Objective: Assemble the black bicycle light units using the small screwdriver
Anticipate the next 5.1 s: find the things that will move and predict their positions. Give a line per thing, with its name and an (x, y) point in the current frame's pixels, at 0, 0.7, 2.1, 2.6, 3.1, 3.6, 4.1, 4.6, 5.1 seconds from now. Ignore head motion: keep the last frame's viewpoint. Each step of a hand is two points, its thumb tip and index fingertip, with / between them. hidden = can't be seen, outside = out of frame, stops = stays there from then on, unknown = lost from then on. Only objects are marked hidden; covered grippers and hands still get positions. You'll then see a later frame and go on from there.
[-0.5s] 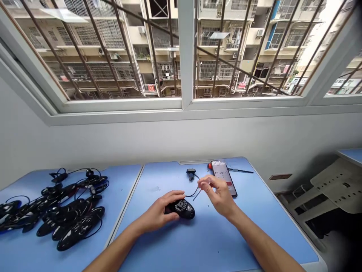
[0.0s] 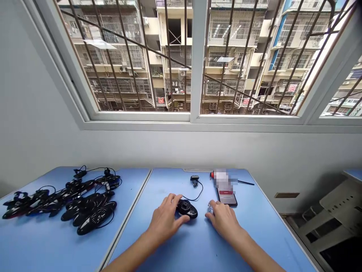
black bicycle light with wired button: (186, 209) (184, 212) (172, 210) (178, 230) (181, 222) (186, 220) (182, 218) (183, 221) (187, 213)
small red-handled screwdriver: (212, 210) (224, 221) (197, 205) (188, 194) (192, 196) (198, 200) (199, 199) (200, 198) (205, 199)
left hand: (185, 215)/(184, 197) (181, 224)/(193, 201) (159, 221)/(179, 199) (161, 237)/(189, 223) (178, 234)/(192, 207) (181, 214)/(187, 194) (171, 200)/(174, 189) (188, 238)/(193, 200) (185, 228)/(191, 205)
right hand: (210, 212)/(210, 209) (213, 212)/(210, 214) (195, 201)/(196, 205) (188, 195)/(190, 200) (190, 195)/(192, 201) (196, 198)/(195, 203) (196, 202)/(190, 206) (198, 196)/(198, 202) (196, 202)/(196, 203)

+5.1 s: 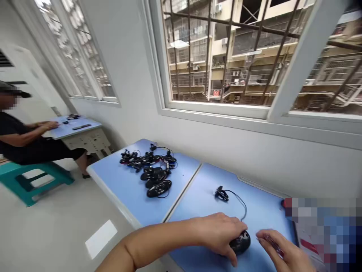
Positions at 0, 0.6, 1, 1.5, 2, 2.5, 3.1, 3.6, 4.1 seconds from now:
small red-handled screwdriver: (271, 243) (264, 247) (275, 259) (276, 262) (292, 251) (272, 243) (269, 243) (268, 243) (266, 239)
left hand: (235, 264)/(246, 237) (229, 262)/(248, 247) (231, 261)/(245, 249) (228, 257)/(247, 252) (229, 253)/(248, 239) (230, 252)/(248, 243) (230, 253)/(249, 246) (230, 253)/(249, 245) (230, 255)/(251, 248)
right hand: (254, 237)/(253, 237) (258, 245)/(258, 251) (256, 245)/(254, 249) (253, 246)/(251, 252) (293, 238)/(276, 227) (282, 236)/(272, 232) (276, 238)/(268, 235) (264, 233)/(263, 235) (264, 233)/(267, 233)

